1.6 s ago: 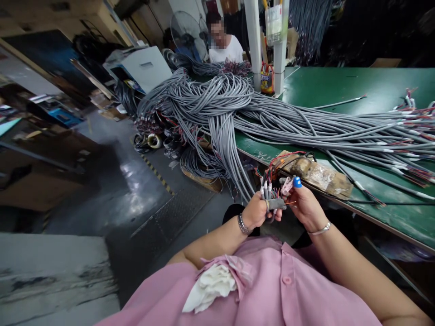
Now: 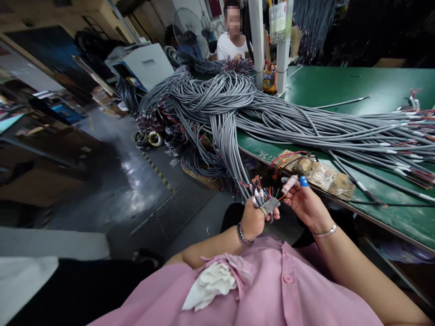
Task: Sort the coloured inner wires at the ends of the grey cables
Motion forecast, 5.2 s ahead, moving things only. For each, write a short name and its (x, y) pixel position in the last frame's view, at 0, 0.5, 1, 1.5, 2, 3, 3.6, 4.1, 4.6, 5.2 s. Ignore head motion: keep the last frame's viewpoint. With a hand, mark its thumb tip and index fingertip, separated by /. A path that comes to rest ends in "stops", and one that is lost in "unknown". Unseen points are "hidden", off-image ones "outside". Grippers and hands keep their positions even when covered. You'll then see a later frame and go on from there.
bunch of grey cables with coloured wire ends: (260, 198) (263, 196) (261, 199) (262, 194) (265, 195) (258, 207) (259, 213) (238, 216) (251, 207) (264, 211)
left hand: (276, 200)/(277, 208) (278, 193)/(278, 202) (276, 199)/(276, 207) (279, 194)/(275, 199) (284, 197)/(278, 202) (275, 216)/(273, 204) (271, 229)/(275, 218) (258, 223)/(261, 209) unknown
right hand: (301, 179)/(289, 184) (297, 181)/(288, 185) (305, 180)/(288, 184) (300, 180)/(289, 187) (298, 179)/(288, 181) (310, 198)/(303, 197) (267, 226)/(265, 212) (291, 207)/(288, 202) (275, 214)/(274, 208) (283, 209)/(281, 210)

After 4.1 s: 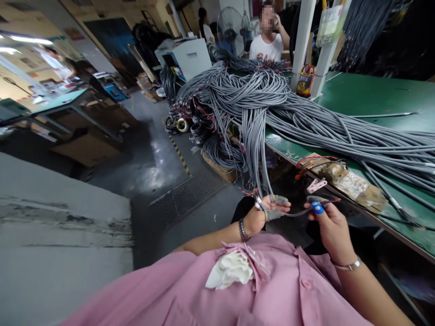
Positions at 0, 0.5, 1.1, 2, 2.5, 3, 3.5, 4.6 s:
bunch of grey cables with coloured wire ends: (261, 204) (275, 199) (286, 205) (277, 197) (282, 199) (281, 200) (283, 201) (290, 187)
right hand: (316, 207)/(312, 201) (298, 210)/(296, 205) (307, 206)/(303, 208) (303, 205)/(301, 207) (303, 201)/(303, 205) (304, 203)/(302, 199) (301, 203)/(302, 198) (327, 180)/(316, 187)

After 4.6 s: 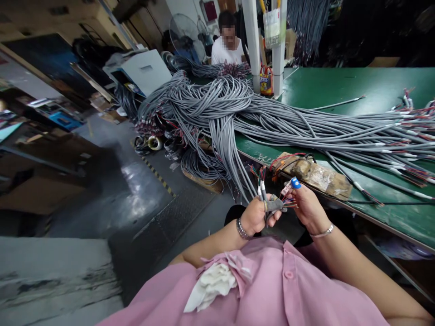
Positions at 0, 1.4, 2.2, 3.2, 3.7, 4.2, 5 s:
right hand: (295, 181)/(287, 188) (297, 180)/(285, 184) (298, 182)/(288, 184) (305, 180)/(287, 185) (300, 182)/(288, 187) (295, 180)/(287, 184) (297, 180)/(287, 184)

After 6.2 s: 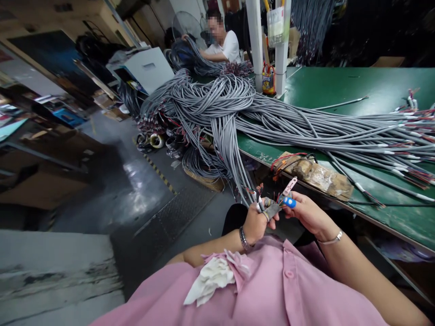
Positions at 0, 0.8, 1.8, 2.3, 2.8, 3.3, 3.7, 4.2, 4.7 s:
left hand: (278, 205)/(276, 214) (279, 207)/(277, 216) (284, 217)/(278, 221) (275, 206)/(274, 213) (283, 200)/(281, 208) (283, 201)/(280, 209) (281, 205)/(278, 212) (283, 201)/(280, 208) (281, 205)/(278, 213)
right hand: (285, 200)/(283, 202) (282, 206)/(284, 206) (278, 208)/(278, 210) (301, 189)/(289, 196) (301, 181)/(290, 190) (303, 179)/(288, 185) (297, 182)/(287, 188) (299, 179)/(287, 185) (302, 185)/(284, 193)

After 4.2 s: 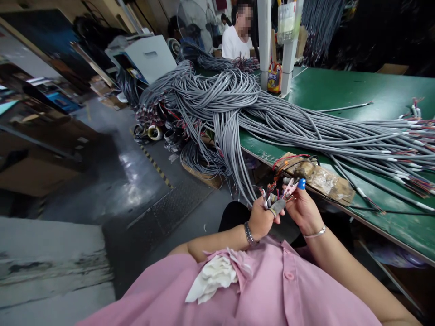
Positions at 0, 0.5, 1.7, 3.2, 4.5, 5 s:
left hand: (285, 202)/(281, 209) (282, 206)/(278, 213) (284, 204)/(280, 213) (283, 209)/(279, 218) (278, 207)/(275, 215) (277, 208)/(275, 217)
right hand: (302, 180)/(289, 186) (305, 186)/(285, 194) (304, 184)/(290, 191) (288, 209)/(287, 210) (291, 199)/(288, 204) (281, 207)/(282, 210)

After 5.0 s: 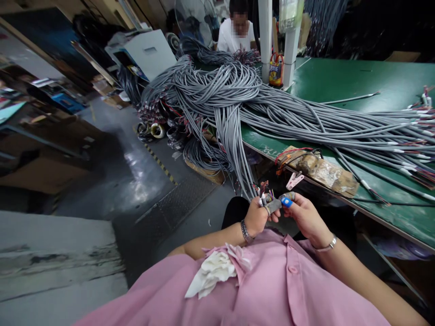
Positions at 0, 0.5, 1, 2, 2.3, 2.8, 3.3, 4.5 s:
bunch of grey cables with coloured wire ends: (264, 199) (265, 200) (262, 197) (270, 192) (267, 194) (267, 194) (270, 192) (268, 199)
left hand: (280, 201)/(278, 210) (281, 201)/(278, 210) (278, 197)/(276, 207) (288, 194)/(285, 202) (287, 199)/(283, 205) (286, 193)/(282, 201) (288, 194)/(283, 203) (286, 201)/(282, 211)
right hand: (284, 200)/(284, 203) (282, 198)/(284, 203) (295, 191)/(295, 196) (305, 173)/(293, 180) (310, 175)/(292, 182) (302, 175)/(293, 181) (301, 177)/(294, 178) (293, 197)/(290, 201)

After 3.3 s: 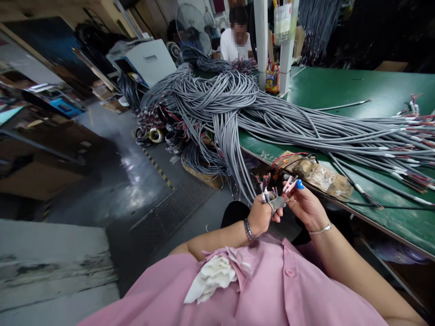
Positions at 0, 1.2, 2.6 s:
right hand: (297, 181)/(290, 182) (289, 201)/(287, 205) (301, 178)/(288, 189)

